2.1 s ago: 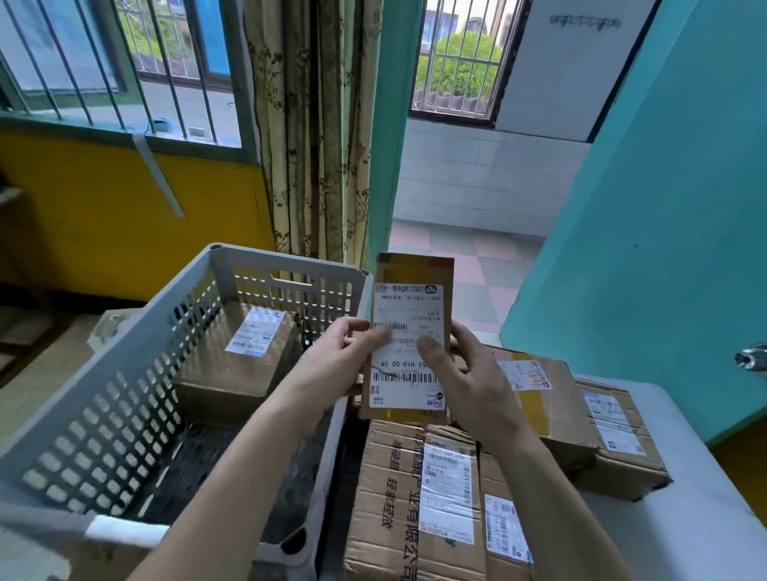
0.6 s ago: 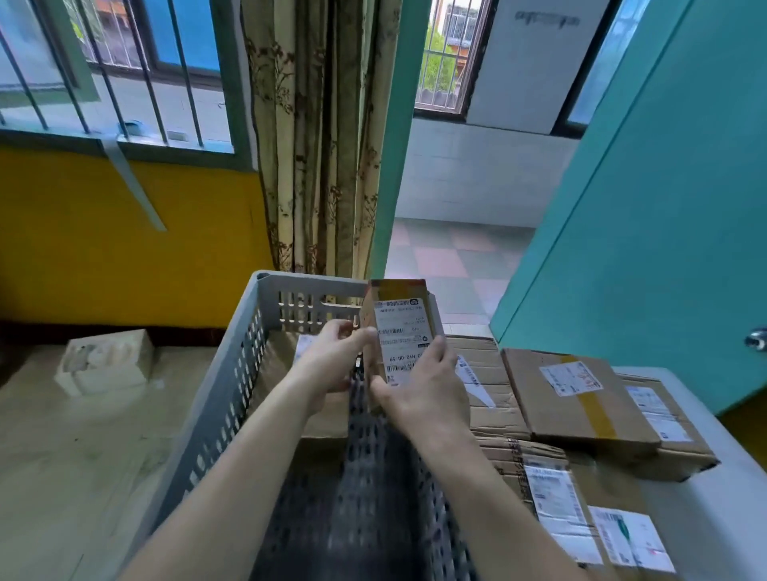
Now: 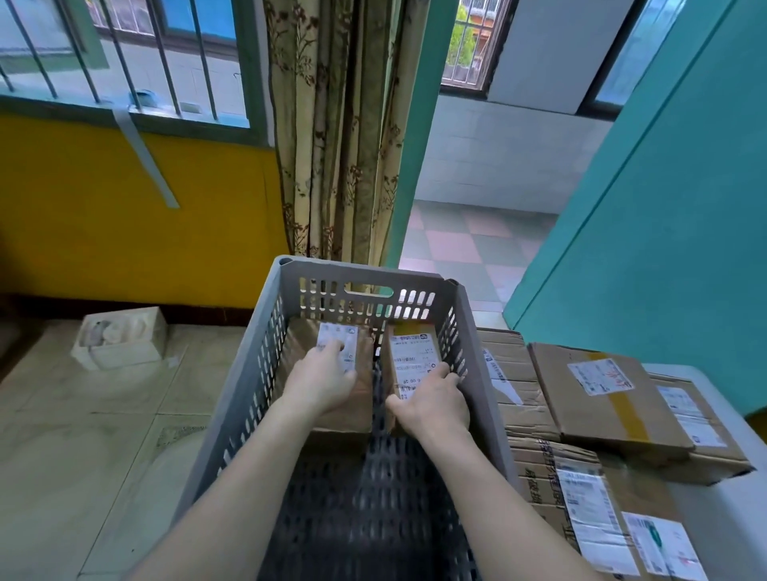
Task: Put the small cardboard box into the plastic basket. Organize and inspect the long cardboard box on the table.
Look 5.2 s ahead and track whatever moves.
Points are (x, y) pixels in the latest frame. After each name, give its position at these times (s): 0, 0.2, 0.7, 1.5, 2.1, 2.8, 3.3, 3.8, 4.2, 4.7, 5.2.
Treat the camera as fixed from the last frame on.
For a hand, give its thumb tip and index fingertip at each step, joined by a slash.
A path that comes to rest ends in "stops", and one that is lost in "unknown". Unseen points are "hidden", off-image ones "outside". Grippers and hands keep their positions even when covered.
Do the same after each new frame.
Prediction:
small cardboard box with yellow tape: (413, 362) (409, 370) (405, 380) (400, 381) (400, 393) (400, 393) (400, 393) hidden hidden hidden hidden
long cardboard box with green-printed tape: (657, 539) (657, 539) (657, 539) (657, 539) (657, 539) (657, 539) (657, 539) (660, 549) (668, 554) (670, 566) (668, 572)
left hand: (352, 365)/(340, 340) (341, 383)/(332, 354) (337, 398)/(329, 369) (337, 403)/(328, 386) (385, 352)/(367, 337) (654, 431)/(620, 408) (704, 536)/(662, 509) (663, 562)/(621, 523) outside/(607, 535) outside/(600, 547) (651, 551)/(602, 551)
right hand: (393, 391)/(448, 362) (391, 397)/(444, 368) (384, 406)/(435, 383) (384, 403)/(430, 384) (445, 346)/(464, 342) (726, 448)/(715, 428) (730, 522)/(718, 502) (690, 570)/(676, 548) outside/(674, 544) outside/(679, 547) (685, 553)/(691, 566)

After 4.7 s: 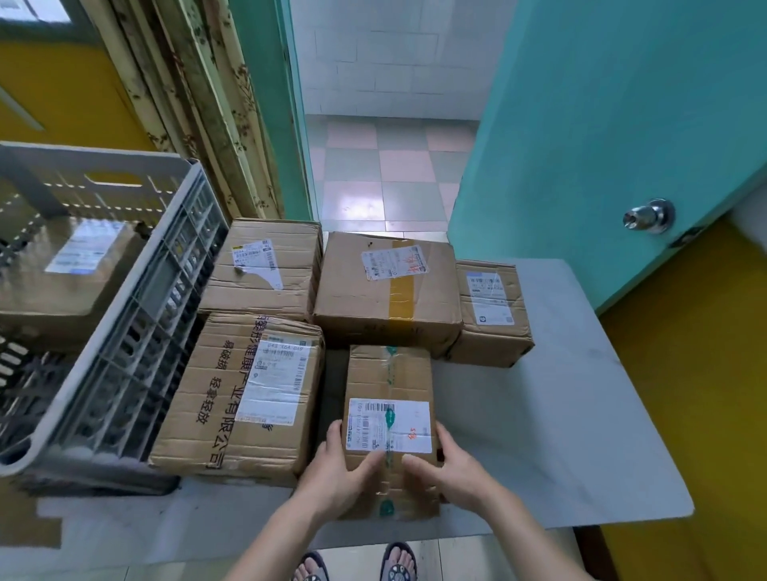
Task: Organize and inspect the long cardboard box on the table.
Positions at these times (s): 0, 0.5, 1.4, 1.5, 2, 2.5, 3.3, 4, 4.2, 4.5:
long cardboard box with green-printed tape: (389, 428) (390, 434) (389, 429) (390, 429) (396, 425) (401, 426) (394, 412) stops
left hand: (382, 447)/(344, 416) (379, 417)/(347, 420) (379, 352)/(354, 385) (377, 355)/(356, 382) (372, 342)/(362, 384) (374, 321)/(355, 352) (385, 368)/(342, 346) (376, 376)/(345, 371) (369, 363)/(339, 368) (372, 362)/(342, 367)
right hand: (402, 455)/(424, 415) (405, 416)/(428, 431) (416, 353)/(429, 401) (413, 353)/(427, 402) (419, 338)/(422, 388) (439, 325)/(426, 380) (417, 386)/(431, 373) (423, 391)/(430, 392) (421, 380)/(430, 387) (422, 380)/(429, 389)

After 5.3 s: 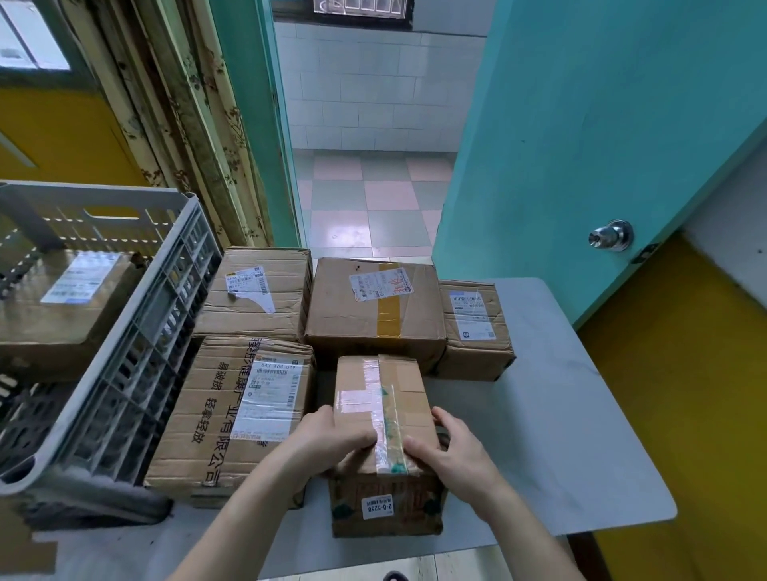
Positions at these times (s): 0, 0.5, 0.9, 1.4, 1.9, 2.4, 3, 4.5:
long cardboard box with green-printed tape: (385, 441) (380, 450) (379, 454) (380, 450) (382, 451) (386, 444) (387, 440) (394, 418)
left hand: (378, 430)/(355, 422) (376, 478)/(338, 437) (373, 451)/(329, 442) (367, 411)/(327, 423) (372, 391)/(339, 407) (374, 373)/(354, 391) (365, 355)/(356, 396) (378, 365)/(344, 354)
right hand: (401, 434)/(431, 403) (389, 474)/(421, 435) (396, 448)/(423, 433) (401, 409)/(420, 431) (399, 391)/(420, 431) (397, 367)/(417, 405) (402, 351)/(416, 399) (417, 366)/(428, 368)

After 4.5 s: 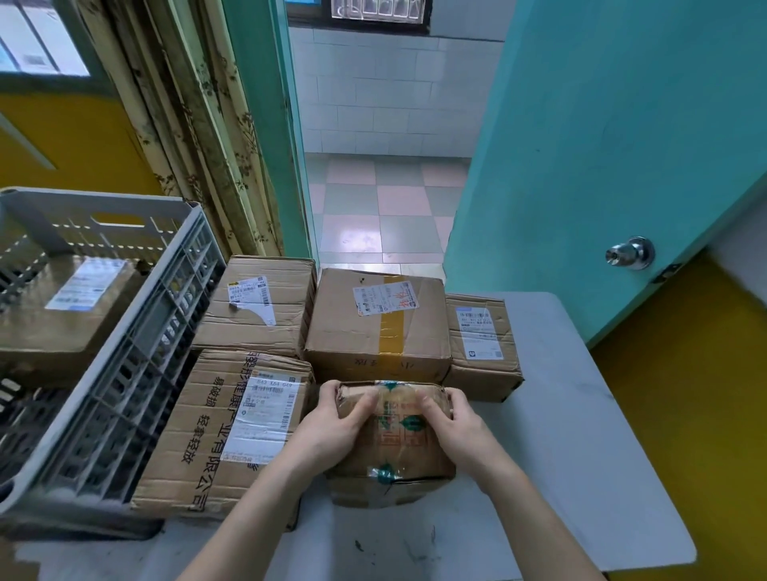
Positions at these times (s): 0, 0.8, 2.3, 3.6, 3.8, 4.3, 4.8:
long cardboard box with green-printed tape: (391, 443) (391, 445) (377, 458) (389, 449) stops
left hand: (375, 388)/(341, 372) (366, 371)/(352, 387) (360, 487)/(345, 442) (391, 465)/(361, 457) (388, 444)/(360, 455) (386, 404)/(368, 433) (381, 391)/(363, 399)
right hand: (416, 389)/(429, 389) (428, 367)/(414, 412) (419, 469)/(419, 466) (397, 444)/(412, 444) (394, 446)/(406, 450) (392, 410)/(405, 428) (395, 389)/(410, 430)

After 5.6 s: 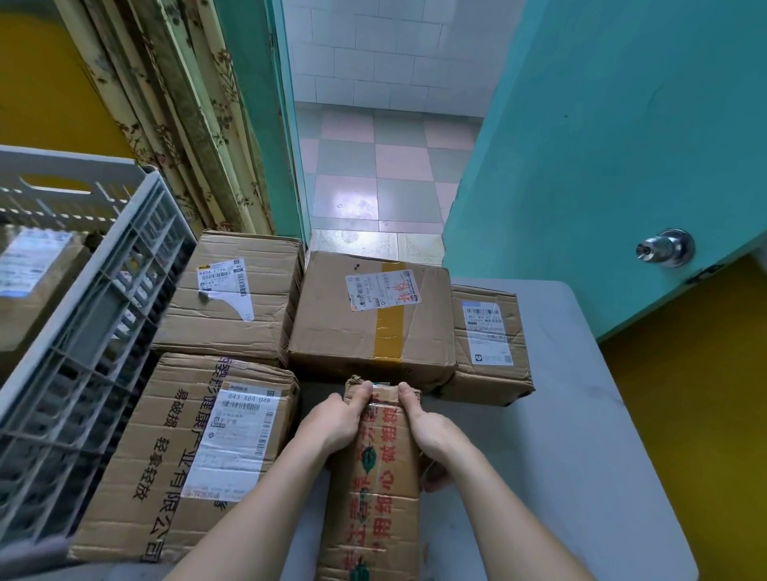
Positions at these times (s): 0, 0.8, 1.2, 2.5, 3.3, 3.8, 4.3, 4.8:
long cardboard box with green-printed tape: (375, 479) (372, 489) (385, 490) (385, 494) (381, 492) (373, 492) (379, 513) (373, 493)
left hand: (370, 376)/(346, 404) (367, 421)/(343, 406) (364, 416)/(333, 399) (366, 411)/(376, 457) (376, 399)/(357, 430) (377, 425)/(346, 417) (377, 478)/(343, 442) (368, 490)/(345, 462)
right hand: (401, 378)/(404, 447) (417, 416)/(417, 450) (411, 430)/(432, 434) (410, 439)/(426, 456) (407, 389)/(402, 434) (392, 427)/(395, 439) (394, 461)/(395, 456) (391, 503)/(390, 496)

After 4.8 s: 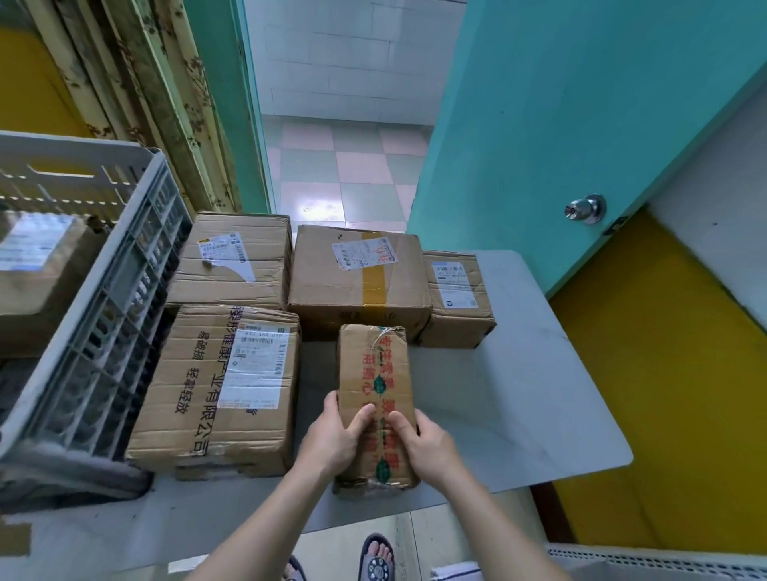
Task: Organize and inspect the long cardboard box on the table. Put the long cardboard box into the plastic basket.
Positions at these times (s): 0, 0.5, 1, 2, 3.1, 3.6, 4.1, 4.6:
long cardboard box with green-printed tape: (375, 407) (376, 413) (365, 417) (415, 365) outside outside outside outside
left hand: (371, 402)/(348, 390) (378, 435)/(349, 412) (361, 445)/(344, 429) (409, 388)/(374, 354) outside outside outside outside
right hand: (391, 409)/(389, 411) (381, 439)/(388, 423) (408, 432)/(400, 435) (442, 383)/(447, 366) outside/(10, 184) outside outside outside

